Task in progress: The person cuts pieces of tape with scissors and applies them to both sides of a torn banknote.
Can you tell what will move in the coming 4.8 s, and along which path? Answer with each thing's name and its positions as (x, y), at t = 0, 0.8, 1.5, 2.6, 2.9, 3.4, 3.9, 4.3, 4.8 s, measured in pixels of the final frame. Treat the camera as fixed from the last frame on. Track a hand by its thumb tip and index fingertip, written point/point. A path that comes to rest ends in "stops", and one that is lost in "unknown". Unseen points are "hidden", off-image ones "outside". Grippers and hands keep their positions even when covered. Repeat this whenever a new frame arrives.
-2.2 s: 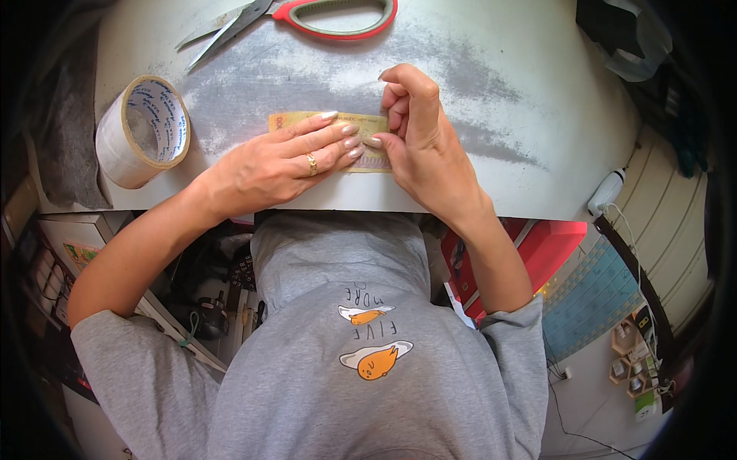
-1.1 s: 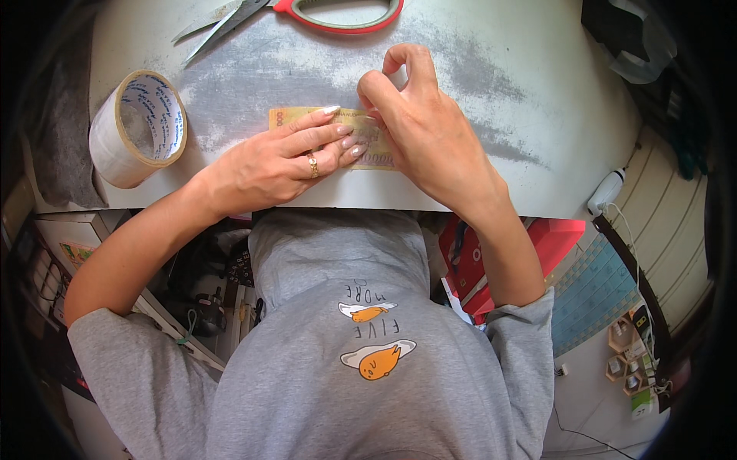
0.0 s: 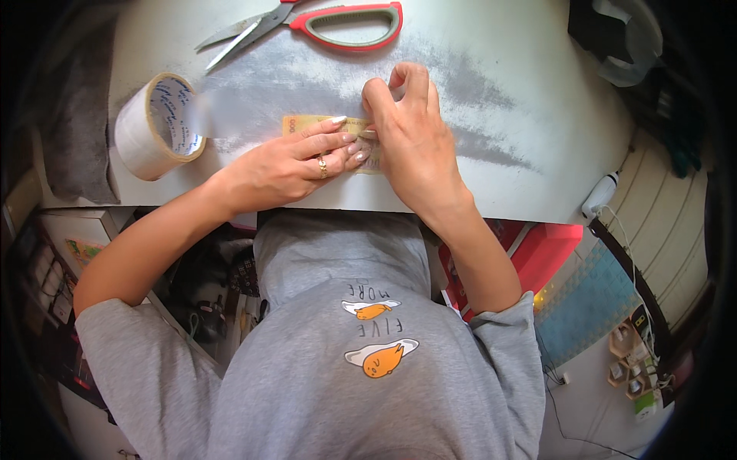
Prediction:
yellowish banknote: (346, 140) (348, 99) (357, 89) (361, 101) (417, 165) (348, 163) (358, 156) (355, 156) (352, 155)
left hand: (326, 171)/(358, 153) (337, 145)/(350, 127) (348, 88)/(332, 72) (327, 111)/(276, 27) (360, 226)/(402, 267) (316, 172)/(330, 160) (336, 154)/(351, 133) (333, 158)/(350, 134) (328, 159)/(350, 132)
right hand: (387, 125)/(381, 103) (381, 130)/(407, 116) (379, 118)/(398, 110) (429, 121)/(426, 101) (536, 254)/(477, 164) (371, 149)/(375, 146) (375, 144)/(385, 144) stops

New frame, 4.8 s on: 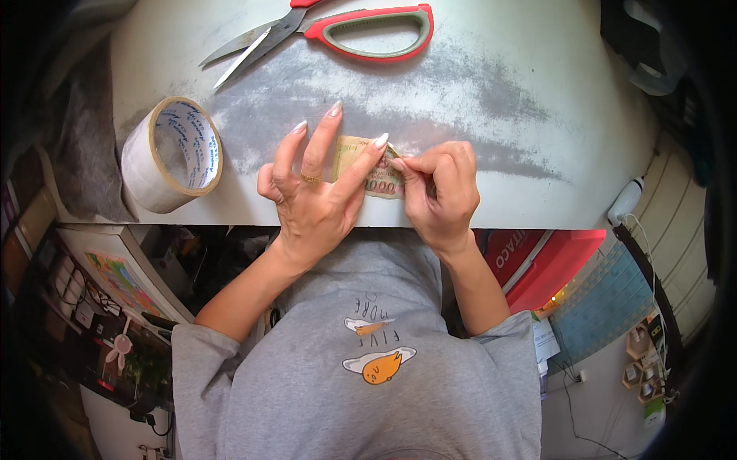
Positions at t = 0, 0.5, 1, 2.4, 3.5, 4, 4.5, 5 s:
yellowish banknote: (379, 171) (409, 281) (459, 407) (271, 439) (283, 438) (291, 432) (277, 434) (275, 442)
left hand: (354, 174)/(377, 147) (384, 269)/(387, 209) (453, 428)/(475, 369) (280, 442)/(198, 385) outside/(223, 396) (278, 452)/(227, 375) (278, 450)/(228, 358) (278, 453)/(219, 360)
right hand: (401, 163)/(412, 166) (441, 258)/(453, 225) (486, 366)/(530, 394) (363, 423)/outside (358, 416)/(363, 447) (375, 407)/(358, 445) (359, 430)/outside (356, 445)/outside

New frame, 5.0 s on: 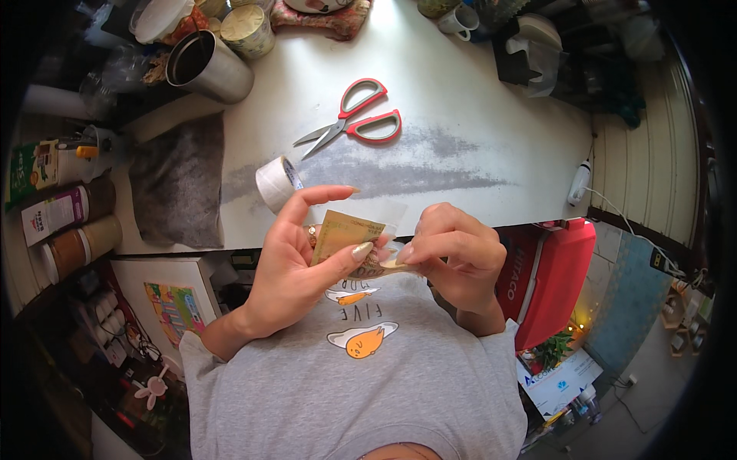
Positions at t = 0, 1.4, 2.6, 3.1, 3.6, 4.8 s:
left hand: (363, 247)/(351, 191) (362, 241)/(347, 184) stops
right hand: (400, 266)/(407, 258) (396, 235)/(397, 226) (394, 234)/(404, 213) (392, 235)/(406, 212) (390, 236)/(408, 210) (387, 238)/(408, 206)

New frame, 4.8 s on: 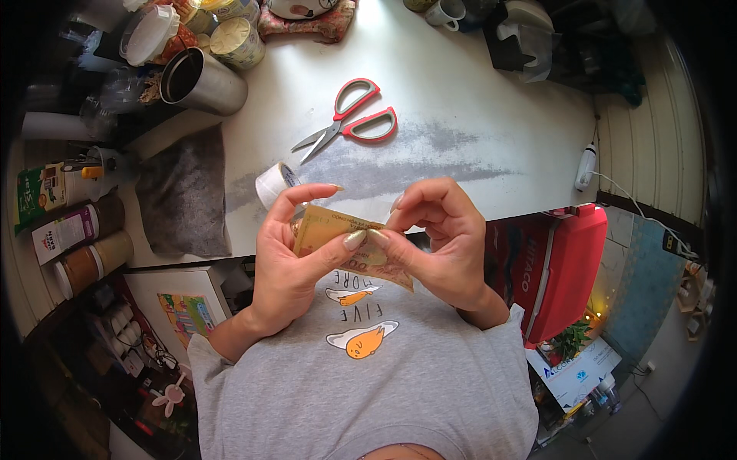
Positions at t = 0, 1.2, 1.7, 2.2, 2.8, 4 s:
left hand: (351, 235)/(332, 185) (364, 240)/(349, 204) (363, 238)/(365, 223) (354, 226)/(367, 224) (345, 225)/(358, 222) (376, 232)/(378, 212)
right hand: (380, 237)/(398, 203) (375, 228)/(373, 222) (383, 227)/(375, 216) (383, 237)/(375, 218) (376, 247)/(373, 225) (383, 223)/(391, 226)

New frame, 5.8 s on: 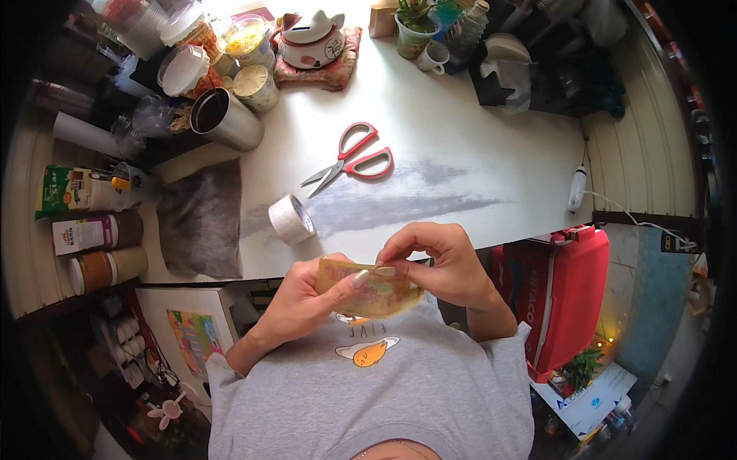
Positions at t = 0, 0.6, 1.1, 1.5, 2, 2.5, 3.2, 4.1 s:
yellowish banknote: (367, 287) (324, 267) (323, 267) (328, 271) (329, 270) (328, 260) (327, 258) (330, 264)
left hand: (362, 284)/(372, 279) (323, 260)/(333, 255) (320, 261)/(330, 252) (323, 266)/(331, 254) (324, 262)/(334, 254) (321, 250)/(341, 250) (317, 234)/(334, 240) (324, 249)/(339, 243)
right hand: (395, 267)/(383, 257) (348, 249)/(343, 244) (344, 251)/(343, 240) (344, 257)/(346, 248) (349, 255)/(348, 250) (349, 254)/(354, 245) (356, 266)/(363, 260) (357, 259)/(364, 261)

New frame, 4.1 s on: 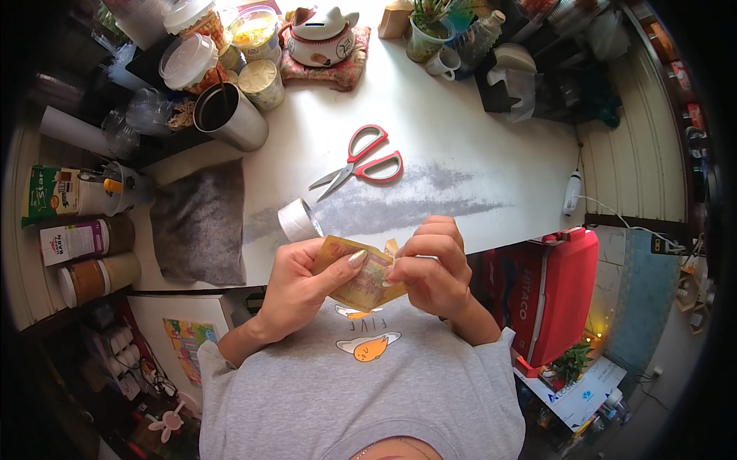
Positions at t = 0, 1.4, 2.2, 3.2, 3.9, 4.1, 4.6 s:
yellowish banknote: (360, 274) (356, 229) (358, 227) (354, 224) (356, 224) (359, 219) (365, 211)
left hand: (356, 259)/(367, 252) (373, 277)/(325, 180) (367, 259)/(359, 215) (344, 228)/(361, 210) (352, 235)/(369, 221) (357, 231)/(372, 221) (360, 220)/(376, 212)
right hand: (387, 268)/(397, 271) (393, 245)/(397, 237) (395, 247)/(394, 223) (386, 251)/(397, 215) (379, 249)/(387, 227) (380, 236)/(387, 224) (383, 226)/(389, 226)

